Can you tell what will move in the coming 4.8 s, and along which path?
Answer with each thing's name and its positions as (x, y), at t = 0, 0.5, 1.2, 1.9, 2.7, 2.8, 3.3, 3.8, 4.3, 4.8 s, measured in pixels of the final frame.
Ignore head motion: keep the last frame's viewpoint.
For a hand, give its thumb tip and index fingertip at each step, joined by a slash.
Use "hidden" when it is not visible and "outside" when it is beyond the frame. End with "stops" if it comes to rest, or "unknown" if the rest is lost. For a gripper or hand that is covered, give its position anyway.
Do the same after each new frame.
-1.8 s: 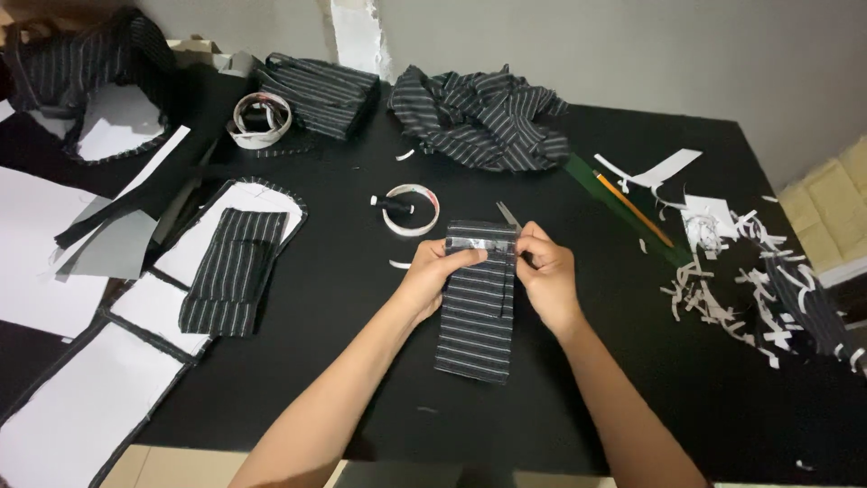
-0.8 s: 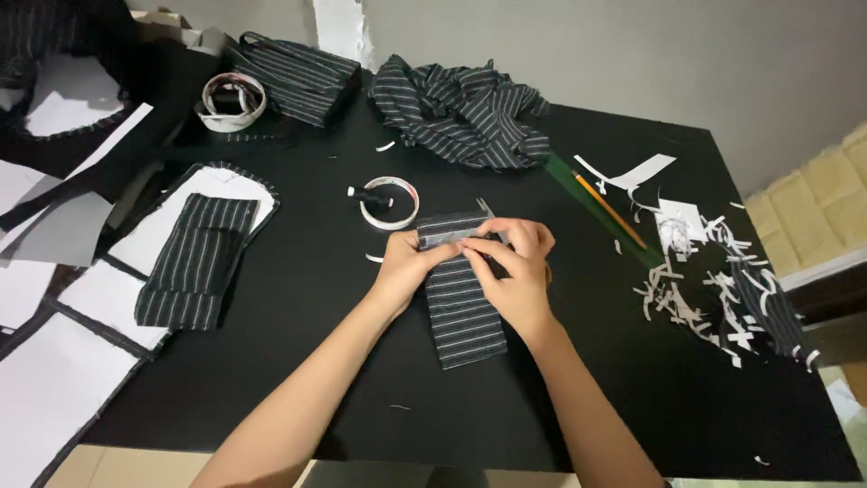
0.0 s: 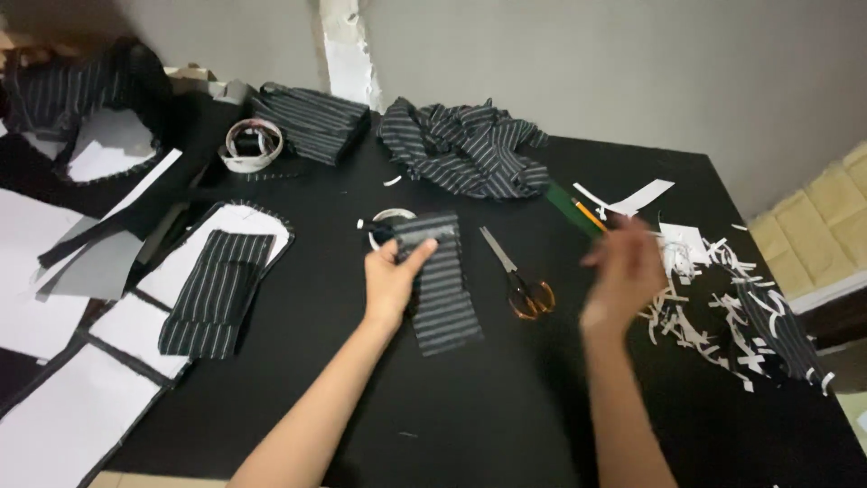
black pinstriped fabric strip: (439, 285) (463, 294) (463, 296) (464, 293) (468, 301) (468, 301) (469, 307) (476, 316) (462, 293) (453, 285)
left hand: (436, 240)/(429, 240) (466, 265)/(458, 250) (463, 271)/(457, 268) (461, 262)/(456, 266) (468, 275)/(462, 277) (464, 271)/(463, 269) (482, 276)/(475, 264) (488, 283)/(484, 279) (455, 255)/(456, 249) (440, 246)/(443, 241)
right hand: (621, 235)/(627, 224) (479, 271)/(478, 268) (481, 271)/(479, 268) (474, 270)/(472, 276) (481, 270)/(477, 284) (486, 265)/(476, 277) (499, 263)/(482, 260) (493, 273)/(486, 263) (627, 245)/(630, 253) (667, 249)/(666, 241)

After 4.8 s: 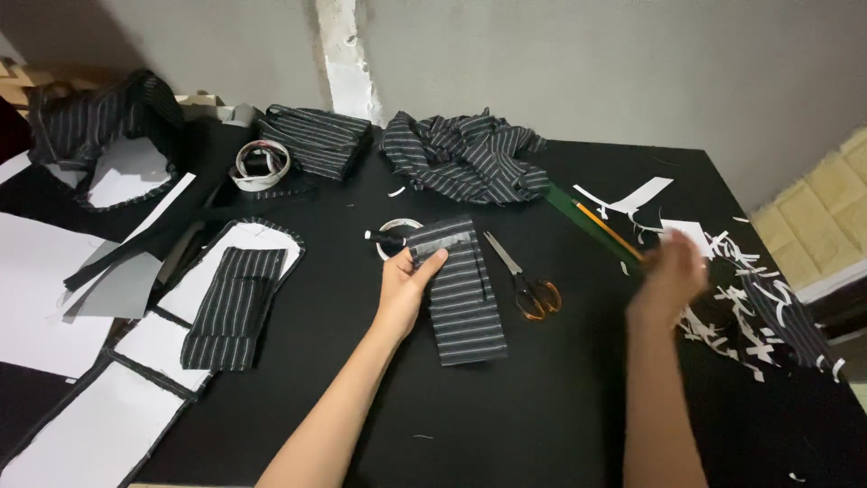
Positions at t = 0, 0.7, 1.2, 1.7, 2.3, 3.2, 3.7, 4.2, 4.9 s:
black pinstriped fabric strip: (459, 290) (478, 315) (474, 328) (479, 323) (483, 317) (408, 269) (469, 292) (474, 298) (484, 301)
left hand: (445, 252)/(447, 248) (476, 276)/(476, 268) (478, 280)/(480, 275) (477, 278)/(478, 275) (481, 276)/(478, 273) (392, 240)/(391, 250) (469, 264)/(461, 256) (470, 269)/(464, 258) (478, 283)/(489, 277)
right hand: (666, 245)/(665, 237) (493, 277)/(488, 273) (500, 283)/(500, 287) (491, 276)/(496, 284) (499, 268)/(497, 271) (687, 250)/(694, 270) (539, 257)/(531, 238) (484, 276)/(483, 271) (498, 277)/(498, 284)

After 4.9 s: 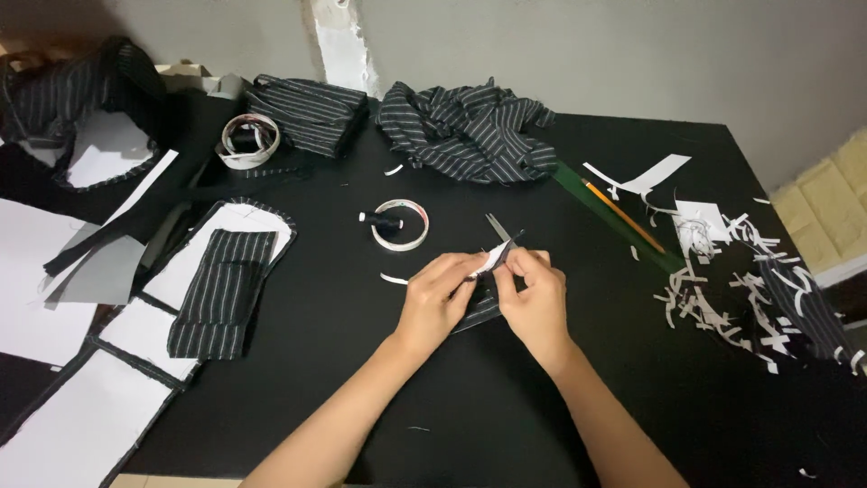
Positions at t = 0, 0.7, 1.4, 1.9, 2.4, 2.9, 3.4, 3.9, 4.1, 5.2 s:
black pinstriped fabric strip: (482, 291) (480, 287) (491, 300) (429, 256) (472, 295) (473, 303) (470, 319) (467, 320) (475, 314) (476, 314)
left hand: (476, 272)/(487, 266) (480, 256)/(474, 256) (483, 263)/(478, 261) (402, 218)/(403, 216) (471, 251)/(470, 251) (477, 259)/(477, 259) (482, 266)/(477, 272) (478, 267)/(476, 269) (479, 266)/(475, 269) (475, 266)/(475, 261)
right hand: (498, 265)/(497, 272) (499, 251)/(488, 257) (552, 241)/(538, 239) (685, 250)/(695, 250) (509, 252)/(506, 247) (505, 262)/(496, 259) (497, 265)/(492, 269) (505, 267)/(501, 273) (487, 269)/(484, 270) (500, 262)/(506, 278)

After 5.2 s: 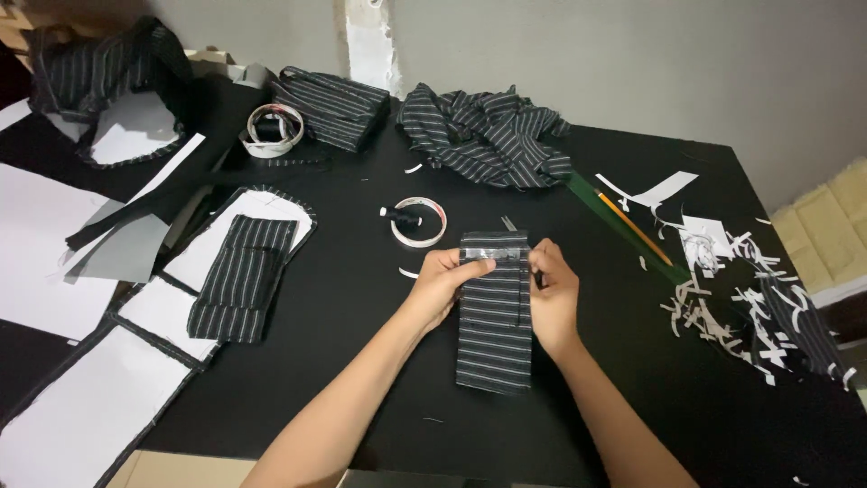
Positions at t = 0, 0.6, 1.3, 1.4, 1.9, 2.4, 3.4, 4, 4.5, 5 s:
black pinstriped fabric strip: (494, 310) (498, 307) (500, 299) (485, 290) (453, 249) (494, 281) (503, 286) (500, 289) (506, 304) (496, 279)
left hand: (496, 264)/(496, 259) (501, 265)/(500, 257) (498, 260)/(492, 255) (481, 254)/(472, 252) (434, 220)/(432, 221) (497, 253)/(488, 241) (500, 272)/(508, 268) (500, 264)/(502, 258) (508, 263)/(505, 252) (476, 249)/(472, 247)
right hand: (520, 262)/(526, 277) (496, 271)/(510, 248) (508, 263)/(508, 261) (531, 256)/(522, 259) (712, 240)/(709, 232) (502, 263)/(502, 258) (519, 267)/(521, 280) (513, 258)/(510, 270) (517, 268)/(506, 263) (649, 236)/(649, 245)

